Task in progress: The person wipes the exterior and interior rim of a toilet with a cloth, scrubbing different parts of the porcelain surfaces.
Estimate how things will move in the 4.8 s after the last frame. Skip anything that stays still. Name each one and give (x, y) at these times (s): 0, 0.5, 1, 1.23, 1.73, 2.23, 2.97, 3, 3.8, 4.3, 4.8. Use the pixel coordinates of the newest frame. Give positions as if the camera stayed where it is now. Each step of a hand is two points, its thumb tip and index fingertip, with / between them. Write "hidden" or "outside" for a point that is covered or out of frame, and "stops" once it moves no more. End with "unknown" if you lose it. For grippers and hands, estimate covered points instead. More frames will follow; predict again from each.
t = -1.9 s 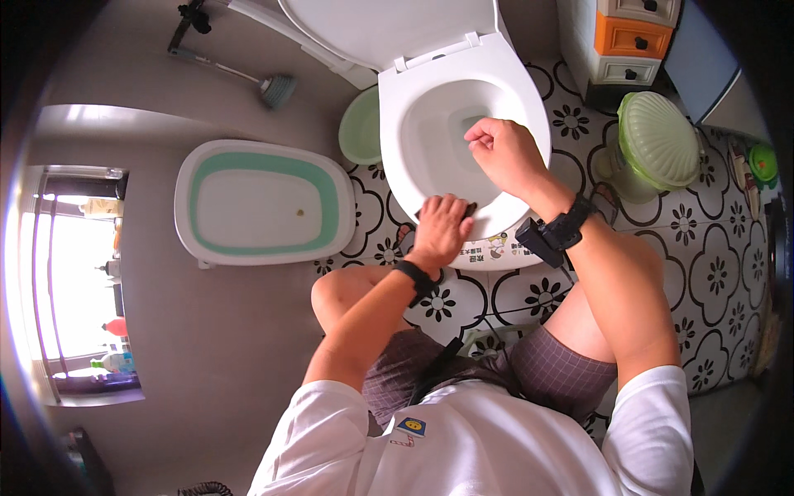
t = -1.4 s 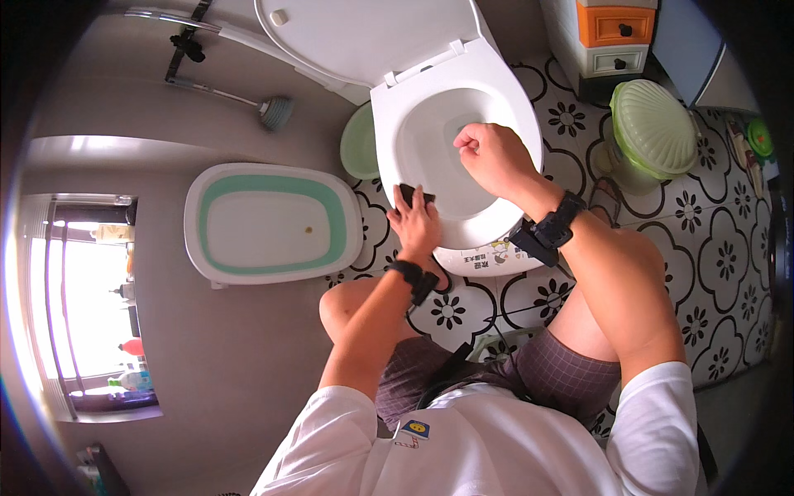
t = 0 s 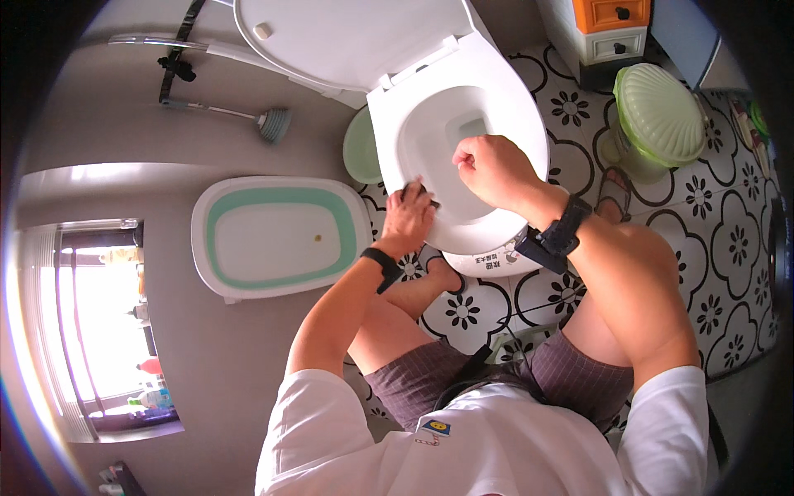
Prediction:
dark brown cloth: (419, 195) (482, 230) (529, 190) (516, 147) (467, 84) (496, 101) (402, 111) (407, 106) (514, 169) (469, 233) (462, 238)
left hand: (430, 211)/(430, 196) (478, 232)/(477, 214) (526, 187)/(523, 183) (509, 138)/(493, 143) (447, 79)/(454, 83) (487, 89)/(488, 92) (400, 96)/(411, 92) (402, 94)/(413, 91) (516, 156)/(507, 156) (468, 230)/(469, 218) (465, 236)/(462, 219)
right hand: (466, 162)/(463, 166) (489, 132)/(487, 128) (530, 84)/(526, 81) (542, 82)/(537, 80) (569, 85)/(562, 80) (571, 88)/(565, 85) (551, 95)/(544, 92) (551, 94)/(545, 92) (545, 85)/(543, 83) (526, 108)/(522, 108) (471, 214)/(476, 213)

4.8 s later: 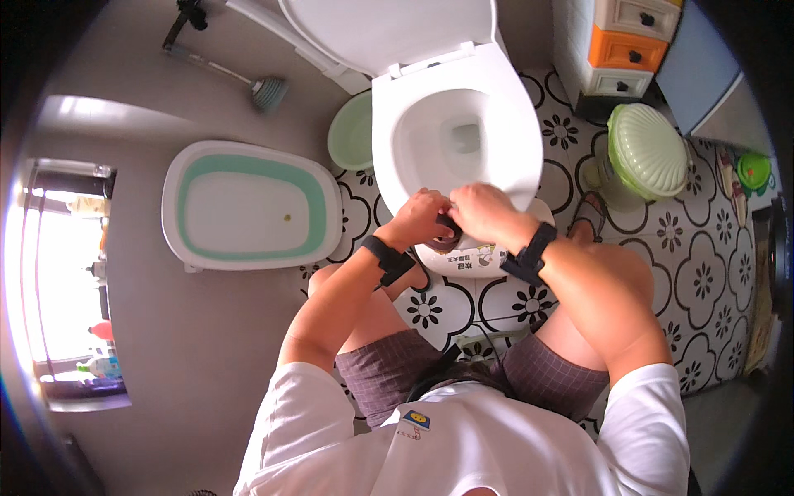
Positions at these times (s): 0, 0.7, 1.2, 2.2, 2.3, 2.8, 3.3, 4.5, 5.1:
dark brown cloth: (445, 232) (425, 203) (427, 114) (433, 170) (426, 175) (388, 135) (516, 84) outside outside
white toilet seat ring: (454, 145) (454, 145) (454, 145) (454, 145) (454, 145) (454, 145) (454, 145) (399, 13) outside
left hand: (447, 231)/(447, 215) (405, 175)/(396, 168) (407, 188)/(394, 178) (409, 186)/(408, 182) (407, 182)/(402, 178) (398, 182)/(388, 175) (408, 192)/(413, 191) (395, 140)/(399, 143) (431, 150)/(427, 157)
right hand: (459, 210)/(464, 210) (431, 204)/(435, 191) (420, 113)/(429, 115) (428, 172)/(436, 169) (426, 185)/(429, 178) (397, 157)/(382, 127) (522, 104)/(515, 67) outside outside

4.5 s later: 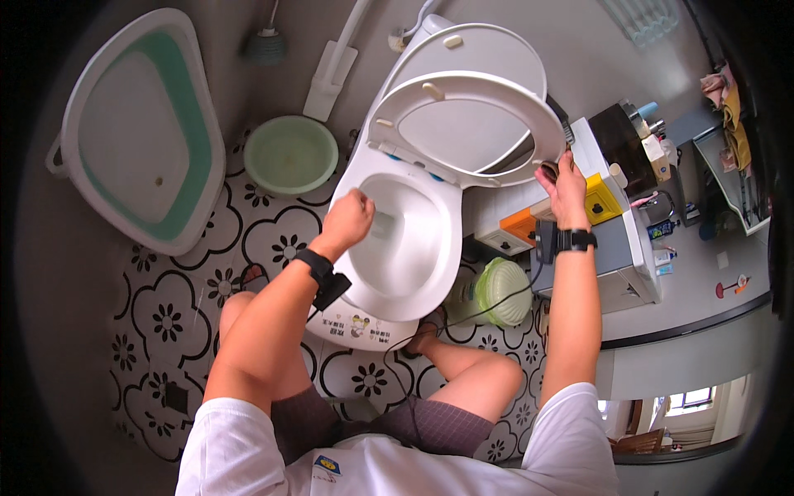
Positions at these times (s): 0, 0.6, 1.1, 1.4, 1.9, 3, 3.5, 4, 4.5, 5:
dark brown cloth: (550, 171) (544, 109) (500, 140) (436, 184) (337, 174) (447, 285) (421, 291) (431, 281) (433, 252) (428, 248)
white toilet seat ring: (465, 128) (463, 95) stops
left hand: (366, 200)/(359, 202) (385, 227)/(370, 227) (385, 233)/(371, 229) (374, 233)/(360, 226) (348, 221)/(336, 217) (380, 241)/(371, 230) (419, 284)/(410, 282) (428, 285)/(426, 258) (430, 276)/(440, 242) (453, 222)/(439, 186)
right hand: (562, 151)/(551, 151) (548, 104)/(544, 99) (495, 151)/(502, 135) (439, 190)/(445, 183) (351, 175)/(347, 165) (452, 289)/(448, 279) (439, 290)/(434, 294) (484, 267)/(481, 266) (500, 261)/(495, 256) (507, 257)/(503, 252)

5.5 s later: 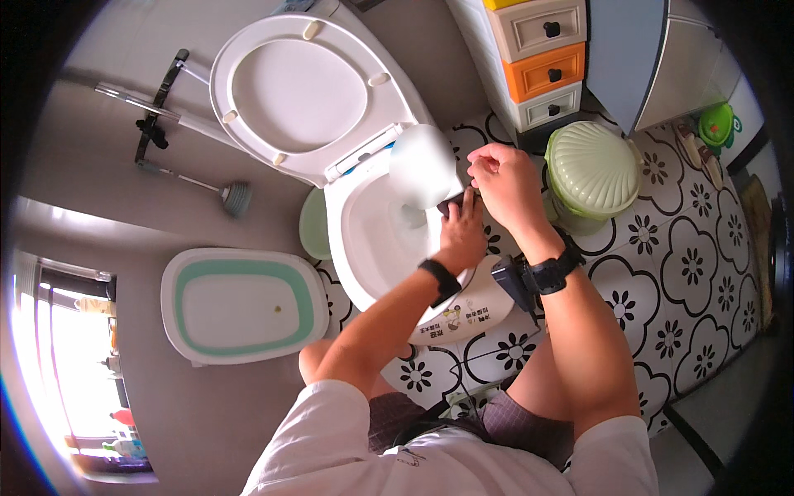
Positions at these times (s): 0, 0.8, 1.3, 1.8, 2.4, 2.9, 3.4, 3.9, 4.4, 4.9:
dark brown cloth: (452, 203) (458, 234) (462, 256) (464, 278) (486, 221) (479, 186) (494, 244) (505, 219) (475, 161) (445, 136)
left hand: (479, 232)/(480, 202) (484, 198)/(470, 157) (471, 294)/(479, 264) (410, 273)/(395, 250) (382, 259)/(368, 247) (367, 259)/(357, 249) (368, 261)/(359, 246) (365, 263)/(355, 249) (363, 268)/(354, 256) (372, 263)/(362, 250)
right hand: (480, 162)/(477, 158) (477, 148)/(477, 154) (468, 193)/(470, 194) (447, 258)/(482, 219) (460, 208)/(494, 166) (452, 181)/(475, 138) (468, 231)/(507, 194) (480, 237)/(522, 218) (470, 180)/(496, 146) (445, 157)/(453, 115)

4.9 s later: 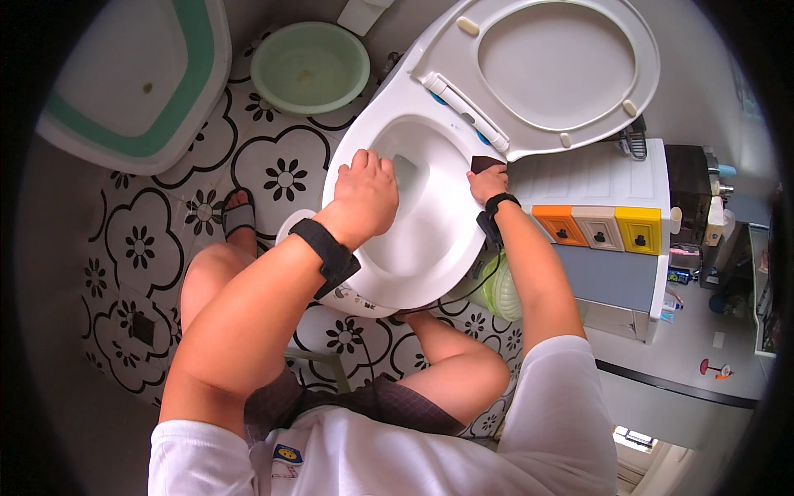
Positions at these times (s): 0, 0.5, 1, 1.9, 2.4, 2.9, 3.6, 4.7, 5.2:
dark brown cloth: (486, 165) (480, 198) (485, 159) (418, 107) (342, 121) (384, 92) (358, 256) (412, 269) (420, 260)
left hand: (378, 197)/(378, 171) (376, 201)/(377, 174) (375, 192)/(372, 167) (373, 197)/(372, 168) (346, 182)/(341, 148) (328, 182)/(326, 167) (325, 176)/(331, 163) (340, 202)/(346, 191) (340, 195)/(347, 185)
right hand: (469, 173)/(508, 166) (467, 207)/(504, 203) (469, 167)/(490, 163) (425, 124)/(433, 102) (341, 176)/(328, 138) (375, 105)/(385, 84) (356, 278)/(364, 238) (410, 274)/(414, 265) (424, 260)/(427, 252)

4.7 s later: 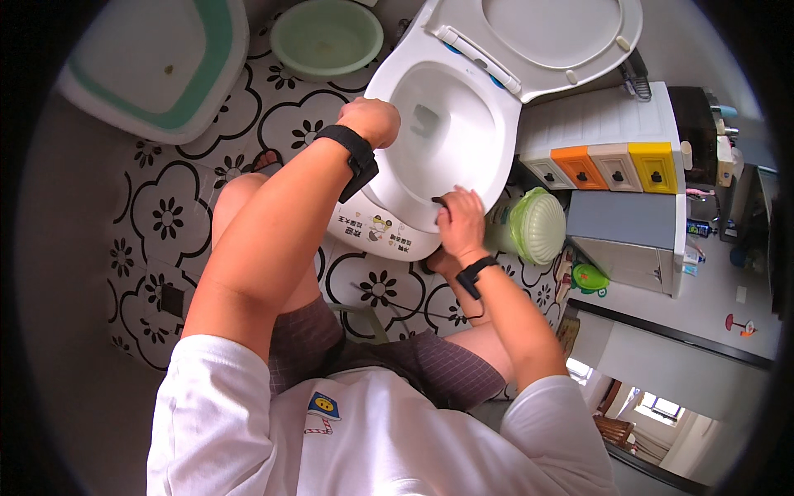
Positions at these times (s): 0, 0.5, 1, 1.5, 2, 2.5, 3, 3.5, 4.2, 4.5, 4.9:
dark brown cloth: (442, 202) (448, 197) (463, 198) (437, 206) (447, 195) (482, 133) (472, 119) (459, 130) (373, 56) (416, 84) (463, 109)
left hand: (369, 139)/(373, 132) (368, 133)/(374, 127) (367, 127)/(373, 123) (393, 128)/(391, 126) (453, 207)/(441, 199) (488, 141)/(466, 131) (477, 136)/(464, 127) (466, 139)/(450, 133) (365, 42)/(360, 41) (391, 54)/(394, 58) (468, 123)/(460, 130)
right hand: (440, 206)/(443, 198) (451, 195)/(453, 189) (466, 194)/(467, 187) (440, 200)/(442, 195) (501, 185)/(505, 175) (578, 194)/(575, 185) (583, 189)/(582, 179) (574, 183)/(573, 173) (569, 173)/(569, 164) (569, 181)/(569, 171) (577, 182)/(576, 172)

